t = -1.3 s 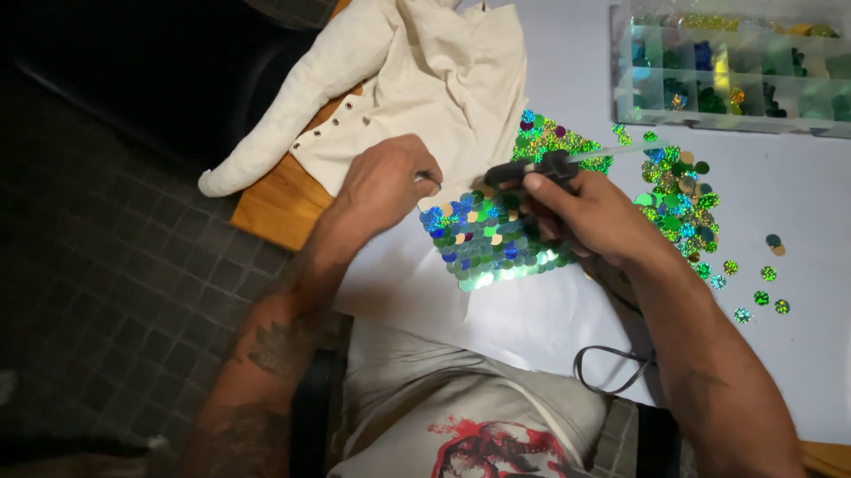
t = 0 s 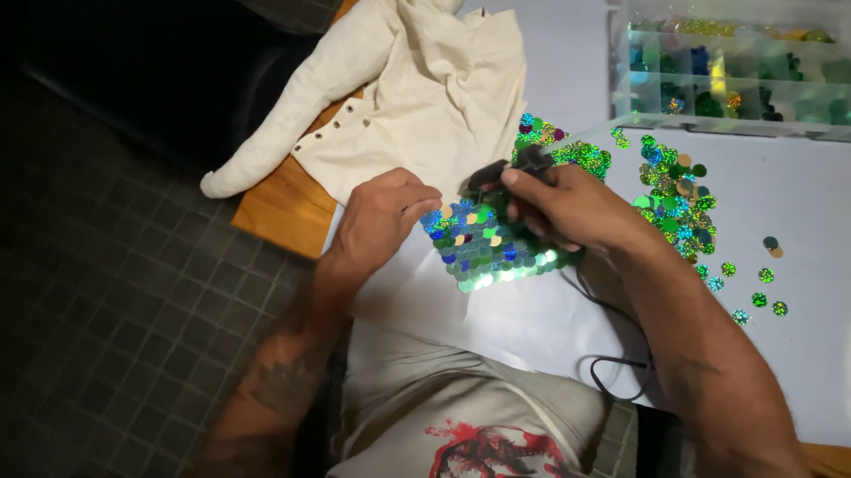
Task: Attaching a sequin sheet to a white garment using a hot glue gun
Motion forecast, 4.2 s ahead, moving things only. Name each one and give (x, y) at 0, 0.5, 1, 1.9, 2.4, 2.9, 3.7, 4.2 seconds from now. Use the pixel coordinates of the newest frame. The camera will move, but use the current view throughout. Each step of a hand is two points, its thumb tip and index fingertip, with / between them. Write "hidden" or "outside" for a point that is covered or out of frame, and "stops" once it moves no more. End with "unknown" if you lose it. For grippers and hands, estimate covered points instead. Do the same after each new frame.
black hot glue gun: (516, 170) (538, 168) (547, 168) (562, 158) (784, 138) outside (669, 151) (514, 151)
round blue-green sequin: hidden hidden hidden hidden hidden hidden (511, 184) (442, 182)
left hand: (433, 202)/(442, 198) (447, 200)/(450, 197) (440, 212)/(450, 204) (425, 217)/(456, 207) (449, 211)/(489, 189) (601, 235)/(609, 213) (508, 190)/(506, 171) (432, 187)/(436, 180)
right hand: (501, 174)/(514, 220) (528, 173)/(542, 222) (535, 167)/(545, 218) (563, 157)/(553, 202) (767, 148)/(722, 148) outside/(848, 139) (666, 155)/(629, 184) (506, 163)/(520, 202)

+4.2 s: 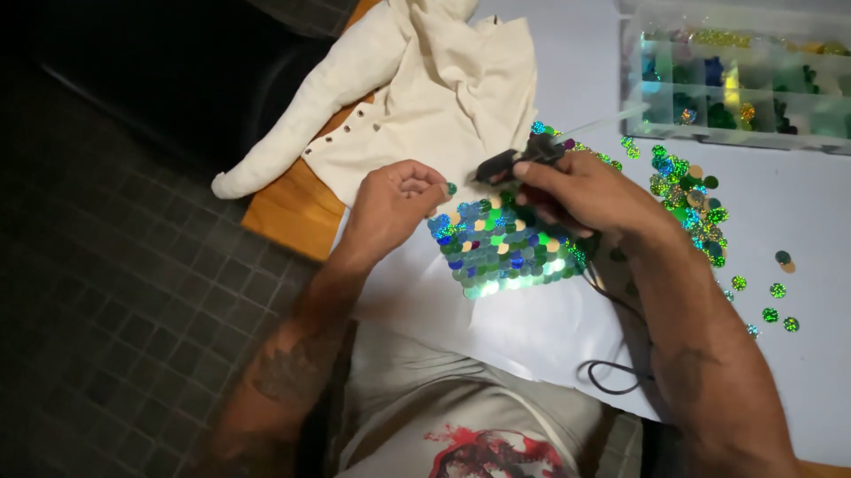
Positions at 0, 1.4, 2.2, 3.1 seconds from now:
black hot glue gun: (524, 161) (519, 168) (536, 170) (546, 167)
round blue-green sequin: (451, 189) (447, 211) (447, 209) hidden
left hand: (440, 194)/(445, 187) (435, 214)/(430, 204) (430, 211)/(437, 203) (430, 219)/(452, 213)
right hand: (516, 172)/(528, 211) (508, 175)/(525, 221) (522, 173)/(539, 219) (532, 167)/(542, 214)

